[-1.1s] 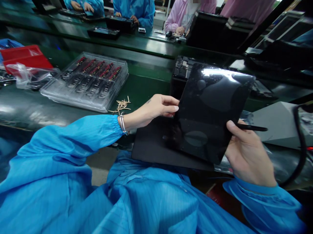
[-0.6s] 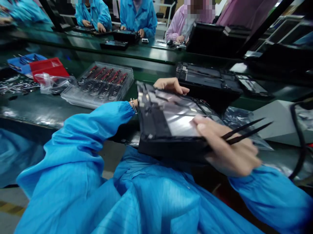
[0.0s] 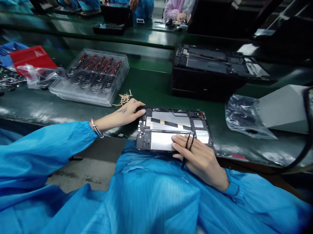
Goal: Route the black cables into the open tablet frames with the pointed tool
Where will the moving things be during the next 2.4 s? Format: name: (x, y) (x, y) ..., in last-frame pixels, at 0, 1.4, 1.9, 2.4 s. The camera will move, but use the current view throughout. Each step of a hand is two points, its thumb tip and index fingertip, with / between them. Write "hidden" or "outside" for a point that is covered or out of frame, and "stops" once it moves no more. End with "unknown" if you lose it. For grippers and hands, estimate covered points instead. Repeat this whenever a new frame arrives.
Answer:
open black tablet frame: (174, 131) (151, 50) (147, 49) (147, 49)
open black tablet frame: (210, 62) (210, 62) (213, 60) (207, 96)
black pointed tweezers: (188, 151) (186, 117) (196, 117) outside
left hand: (145, 111)/(145, 106) (151, 40)/(148, 38) (188, 46)/(178, 58) (167, 81)/(170, 66)
right hand: (178, 153)/(173, 145) (178, 119)/(174, 114) (186, 113)/(182, 102) outside

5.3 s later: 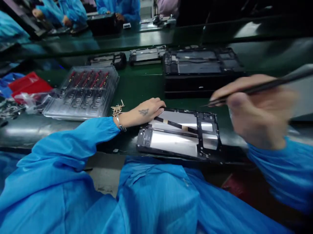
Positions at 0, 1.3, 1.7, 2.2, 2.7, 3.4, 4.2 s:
black pointed tweezers: (259, 88) (185, 97) (185, 95) (187, 95) (187, 97) (187, 97) (190, 97)
left hand: (164, 109)/(165, 108) (156, 114)/(161, 113) stops
right hand: (224, 97)/(218, 99) (173, 105)/(174, 107) (173, 102)/(176, 105) (175, 100)/(179, 104) (176, 103)/(177, 105) (175, 104)/(176, 107) (178, 99)/(180, 103)

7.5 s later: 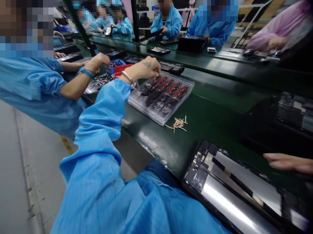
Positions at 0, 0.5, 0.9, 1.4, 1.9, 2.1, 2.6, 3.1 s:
black pointed tweezers: hidden hidden hidden (274, 153) (278, 163) (270, 166) (267, 157) (271, 158)
thin black flex cable: hidden hidden hidden hidden (243, 152) (245, 149) (237, 146) (241, 133)
tan adhesive backing strip: hidden hidden hidden hidden (246, 131) (253, 140) (188, 119) hidden
left hand: (155, 75)/(159, 76) (159, 79)/(162, 81) (165, 81)/(165, 80) (245, 177)/(245, 173) (246, 147)/(236, 146) (239, 146)/(229, 148) (180, 115)/(178, 118) (251, 136)/(242, 140)

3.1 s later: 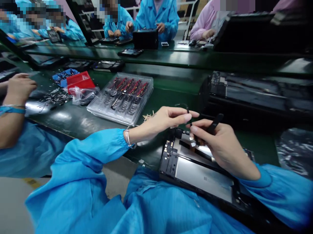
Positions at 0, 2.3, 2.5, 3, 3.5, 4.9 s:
black pointed tweezers: (210, 129) (244, 137) (255, 133) (237, 132) (250, 154) (251, 151)
thin black flex cable: (188, 115) (201, 147) (217, 138) (204, 111) (214, 146) (218, 148)
left hand: (193, 116)/(192, 120) (162, 162)/(162, 155) (209, 142)/(188, 138) (211, 118)/(202, 122) (194, 135)/(191, 135) (197, 145)/(201, 144)
right hand: (190, 126)/(189, 128) (208, 131)/(211, 136) (214, 127)/(216, 132) (209, 126)/(207, 129) (229, 150)/(229, 155) (229, 149)/(235, 157)

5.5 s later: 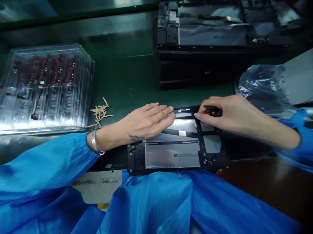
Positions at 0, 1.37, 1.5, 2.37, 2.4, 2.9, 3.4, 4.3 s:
open black tablet frame: (176, 140) (176, 140) (176, 140) (174, 135) (175, 133) hidden (216, 103) (178, 98)
black pointed tweezers: (212, 110) (251, 108) (282, 187) (190, 168) (191, 164) hidden (275, 134) hidden
thin black flex cable: (185, 117) (191, 117) (190, 116) (184, 108) (184, 106) hidden hidden hidden
left hand: (164, 123)/(173, 116) (178, 119)/(188, 113) (178, 113)/(186, 110) (178, 103)/(176, 105) (178, 103)/(177, 103) unknown
right hand: (195, 114)/(201, 117) (219, 109)/(210, 112) (265, 153)/(202, 149) (179, 170)/(164, 164) (182, 167)/(167, 162) outside (235, 118)/(226, 103) unknown

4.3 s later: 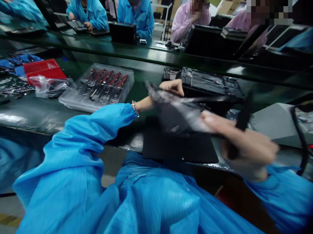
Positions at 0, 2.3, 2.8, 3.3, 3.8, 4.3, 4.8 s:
open black tablet frame: (188, 110) (122, 63) (122, 63) (122, 63) hidden hidden hidden
open black tablet frame: (210, 83) (210, 83) (213, 83) (189, 123) (172, 138) stops
black pointed tweezers: (241, 127) (260, 104) (266, 97) (278, 129) (291, 163) (276, 148) (270, 147)
right hand: (212, 135)/(211, 120) (237, 108)/(240, 95) (261, 85)/(253, 85) unknown

